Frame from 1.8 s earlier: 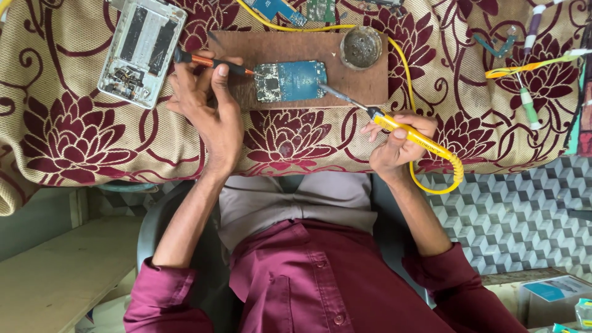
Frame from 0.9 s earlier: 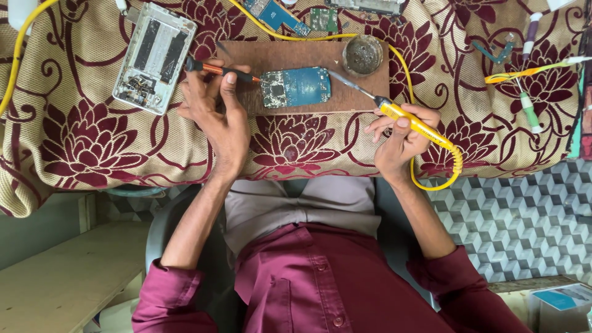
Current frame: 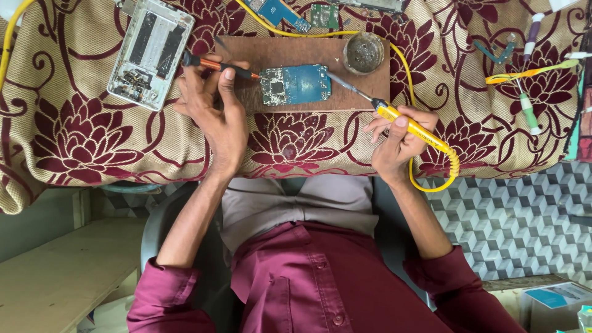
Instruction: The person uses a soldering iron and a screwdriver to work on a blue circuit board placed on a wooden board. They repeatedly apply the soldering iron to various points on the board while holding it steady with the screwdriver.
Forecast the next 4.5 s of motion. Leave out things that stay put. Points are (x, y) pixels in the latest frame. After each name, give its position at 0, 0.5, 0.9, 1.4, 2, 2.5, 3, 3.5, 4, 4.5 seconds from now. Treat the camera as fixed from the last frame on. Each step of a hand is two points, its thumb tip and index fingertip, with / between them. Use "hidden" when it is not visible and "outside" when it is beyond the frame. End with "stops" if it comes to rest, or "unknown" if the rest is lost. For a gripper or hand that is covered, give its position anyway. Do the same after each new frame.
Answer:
yellow soldering iron: (390, 113) (391, 111) (390, 112) (389, 109) (401, 102) (404, 108) (370, 104) (360, 110) (358, 103) (365, 81)
left hand: (227, 68)/(217, 57) (226, 67)/(218, 57) (228, 67)/(213, 53) (229, 65)/(220, 61) (229, 65)/(221, 58) (227, 68)/(210, 46) (221, 64)/(213, 53) stops
right hand: (400, 119)/(400, 113) (400, 117)/(401, 110) (401, 118)/(402, 113) (399, 114)/(399, 110) (426, 98)/(407, 90) (435, 98)/(406, 104) (390, 102)/(380, 98) (379, 105)/(368, 101) (371, 103)/(364, 97) (371, 72)/(366, 80)

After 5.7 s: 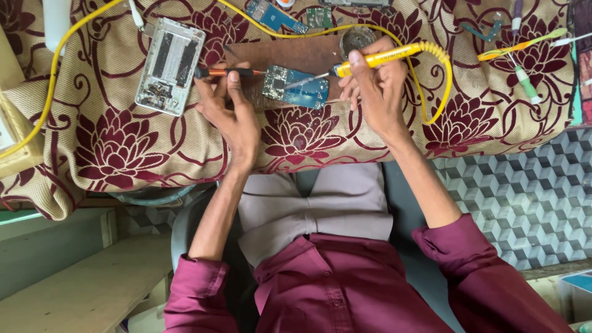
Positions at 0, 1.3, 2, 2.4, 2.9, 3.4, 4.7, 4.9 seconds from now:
yellow soldering iron: (350, 68) (354, 76) (355, 69) (358, 66) (360, 67) (354, 82) (348, 97) (346, 86)
orange and black screwdriver: (228, 72) (235, 80) (239, 88) (250, 98) (246, 98) (247, 102) (242, 103) (242, 103)
left hand: (230, 73)/(222, 63) (244, 89)/(236, 81) (251, 90)/(239, 90) (259, 102)/(251, 97) (254, 96)/(248, 98) (255, 97)/(247, 104) (249, 100)/(242, 106) (249, 98)/(242, 105)
right hand: (356, 55)/(356, 62) (361, 66)/(359, 72) (364, 55)/(362, 65) (369, 51)/(367, 64) (370, 52)/(367, 64) (361, 70)/(363, 78) (349, 87)/(356, 95) (339, 74)/(350, 81)

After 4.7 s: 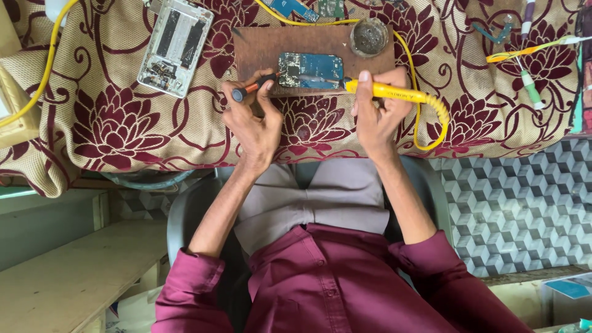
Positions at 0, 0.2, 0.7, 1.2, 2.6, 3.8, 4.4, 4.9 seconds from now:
yellow soldering iron: (361, 87) (359, 76) (357, 87) (358, 70) (380, 84) (430, 65) (417, 75) (468, 42)
orange and black screwdriver: (253, 87) (253, 87) (253, 86) (253, 83) (252, 87) (247, 51) (247, 60) (249, 58)
left hand: (261, 85)/(254, 90) (261, 83)/(253, 89) (258, 85)/(253, 89) (263, 79)/(252, 85) (264, 81)/(251, 87) (249, 47)/(247, 44) (250, 55)/(245, 55) (257, 56)/(250, 56)
right hand: (363, 77)/(369, 86) (354, 63)/(364, 71) (349, 73)/(366, 91) (341, 64)/(368, 73) (404, 72)/(388, 89) (444, 65)/(439, 59) (411, 73)/(414, 67) (474, 46)/(519, 26)

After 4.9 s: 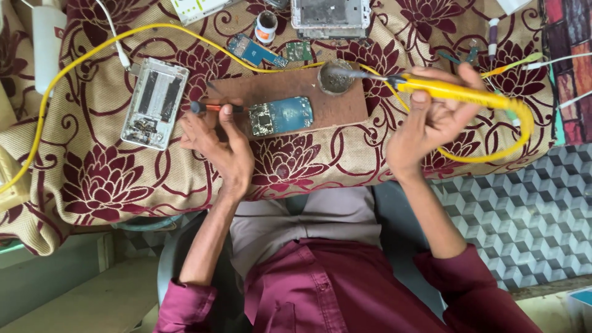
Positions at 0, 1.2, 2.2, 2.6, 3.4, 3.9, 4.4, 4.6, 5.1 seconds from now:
yellow soldering iron: (416, 85) (377, 105) (372, 111) (371, 108) (372, 109) (361, 106) (392, 79) (402, 74) (383, 83)
left hand: (226, 107)/(221, 106) (217, 108)/(209, 105) (214, 105)/(208, 105) (214, 109)/(208, 105) (218, 104)/(212, 100) (217, 103)/(208, 98) (225, 102)/(222, 102) (220, 104)/(217, 97) (219, 102)/(217, 95)
right hand: (422, 90)/(461, 69) (391, 106)/(403, 93) (387, 113)/(403, 94) (385, 111)/(404, 90) (389, 112)/(407, 93) (375, 109)/(390, 98) (409, 86)/(427, 78) (415, 76)/(436, 65) (390, 82)/(403, 76)

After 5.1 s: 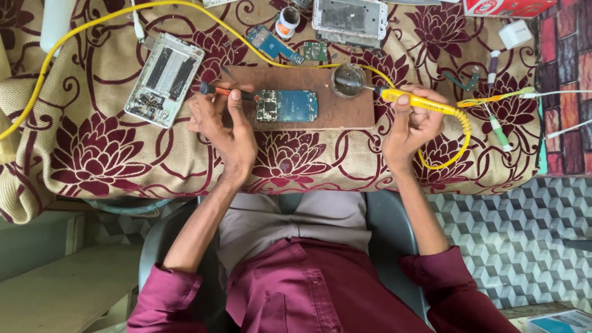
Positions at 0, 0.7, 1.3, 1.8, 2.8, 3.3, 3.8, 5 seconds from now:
yellow soldering iron: (396, 95) (399, 97) (400, 92) (404, 85) (405, 87) (357, 105) (347, 115) (333, 83)
right hand: (403, 95)/(416, 91) (411, 94)/(422, 91) (414, 86)/(422, 84) (414, 85)/(422, 83) (416, 86)/(425, 83) (372, 106)/(380, 100) (361, 115)/(367, 108) (328, 72)/(341, 74)

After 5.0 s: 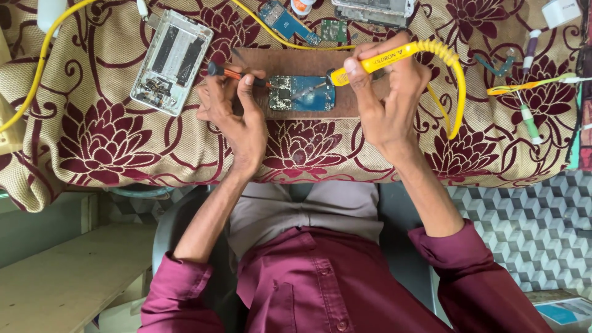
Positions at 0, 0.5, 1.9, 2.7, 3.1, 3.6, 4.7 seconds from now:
yellow soldering iron: (356, 70) (347, 50) (333, 48) (350, 61) (359, 70) (361, 76) (361, 91)
left hand: (245, 76)/(239, 70) (244, 75)/(238, 67) (233, 71)/(230, 69) (243, 73)/(239, 74) (244, 74)/(237, 70) (248, 73)/(240, 76) (243, 77)/(225, 69)
right hand: (351, 58)/(365, 61) (341, 42)/(352, 33) (326, 38)/(344, 35) (348, 48)/(363, 52) (363, 49)/(376, 62) (368, 57)/(375, 72) (368, 77)/(376, 86)

